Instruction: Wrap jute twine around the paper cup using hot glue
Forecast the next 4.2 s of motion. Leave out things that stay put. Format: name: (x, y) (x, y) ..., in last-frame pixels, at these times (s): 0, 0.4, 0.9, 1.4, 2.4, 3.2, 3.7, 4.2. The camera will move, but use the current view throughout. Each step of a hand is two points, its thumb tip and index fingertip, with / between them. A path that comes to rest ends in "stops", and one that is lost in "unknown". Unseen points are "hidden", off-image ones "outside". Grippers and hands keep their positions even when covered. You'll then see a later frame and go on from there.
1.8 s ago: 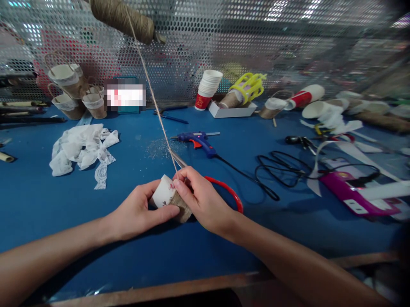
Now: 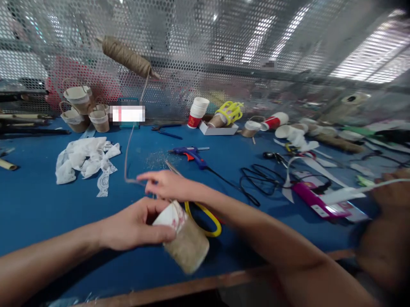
paper cup wrapped in twine: (182, 237) (170, 199) (170, 198) stops
blue hot glue gun: (191, 154) (190, 153) (211, 158) (217, 185) (223, 200) (221, 190) (222, 194) (222, 197)
left hand: (181, 236)/(180, 234) (169, 201)/(171, 202) (167, 200)/(168, 201) (166, 195)/(167, 193) (167, 196)/(165, 200) (165, 199)/(162, 203) stops

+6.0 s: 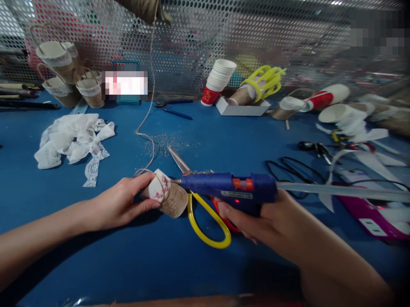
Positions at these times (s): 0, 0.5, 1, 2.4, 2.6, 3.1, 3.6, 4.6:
blue hot glue gun: hidden (234, 189) (236, 190) (237, 210) (236, 197) (219, 181) (221, 144) (217, 150)

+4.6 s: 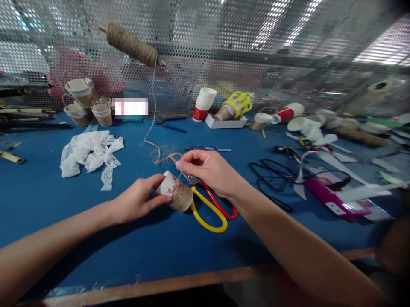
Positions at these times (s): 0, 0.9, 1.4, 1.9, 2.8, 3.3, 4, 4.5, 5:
paper cup wrapped in twine: (175, 192) (180, 198) (180, 197) (178, 197) (175, 202) (174, 198) (173, 200) (171, 197) (173, 188)
left hand: (170, 196)/(165, 195) (171, 202)/(169, 202) (172, 199)/(170, 199) (174, 210)/(178, 200) (178, 214)/(175, 203) (180, 214)/(175, 204) (176, 212)/(174, 205) (173, 201)/(173, 201) (169, 196)/(168, 195)
right hand: (175, 164)/(180, 168) (180, 172)/(185, 179) (180, 172)/(188, 184) (179, 170)/(186, 183) (177, 179)/(182, 189) (177, 183)/(180, 189) (175, 182)/(178, 189) (171, 189)/(175, 192) (206, 156)/(212, 157)

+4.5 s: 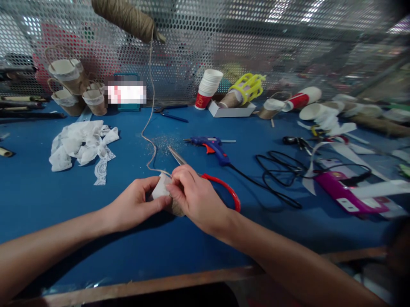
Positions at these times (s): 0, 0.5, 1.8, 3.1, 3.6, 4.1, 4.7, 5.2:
paper cup wrapped in twine: (168, 194) (170, 183) hidden (163, 171) stops
blue hot glue gun: (210, 144) (209, 144) (214, 164) (212, 177) hidden hidden (216, 171) (217, 167)
right hand: (168, 185)/(173, 188) (209, 148)/(215, 149) (201, 176)/(206, 180) (202, 187)/(207, 192) unknown

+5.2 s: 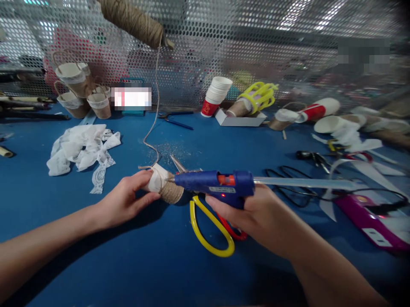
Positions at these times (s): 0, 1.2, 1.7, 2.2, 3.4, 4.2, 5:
paper cup wrapped in twine: (165, 184) (164, 183) (165, 184) (165, 184) (163, 182) hidden (174, 206)
blue hot glue gun: (222, 185) (215, 195) (220, 184) (221, 182) (212, 152) (211, 158) (211, 158)
jute twine strand: (149, 132) (149, 132) (149, 132) (149, 132) (149, 132) (144, 134) (162, 136)
right hand: (209, 195)/(214, 205) (206, 206)/(205, 208) (212, 197)/(209, 205) (211, 195)/(208, 199) (206, 153)/(212, 166) (168, 183)/(172, 175) (186, 183)/(182, 187)

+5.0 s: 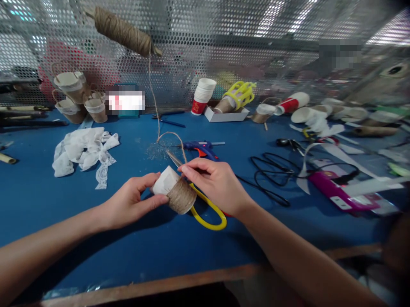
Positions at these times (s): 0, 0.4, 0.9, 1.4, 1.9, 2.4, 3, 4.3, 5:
paper cup wrapped in twine: (174, 190) (175, 190) (173, 184) (168, 188) (168, 187) (165, 188) (169, 187) (163, 175) (162, 173)
blue hot glue gun: (201, 148) (201, 148) (201, 148) (201, 148) (201, 148) (201, 148) (201, 148) (210, 148) (210, 171)
left hand: (167, 197)/(171, 193) (165, 198)/(170, 196) (164, 197)/(168, 193) (170, 198)/(166, 196) (169, 199)/(167, 195) (171, 196)/(170, 188) (168, 195)/(170, 193) (159, 183)/(164, 181) (161, 180)/(166, 176)
right hand: (183, 169)/(179, 174) (186, 170)/(177, 178) (170, 208)/(172, 166) (163, 212)/(165, 170) (163, 217)/(166, 170) (167, 205)/(162, 173) (168, 197)/(164, 166) (203, 164)/(206, 167) (205, 182)/(197, 183)

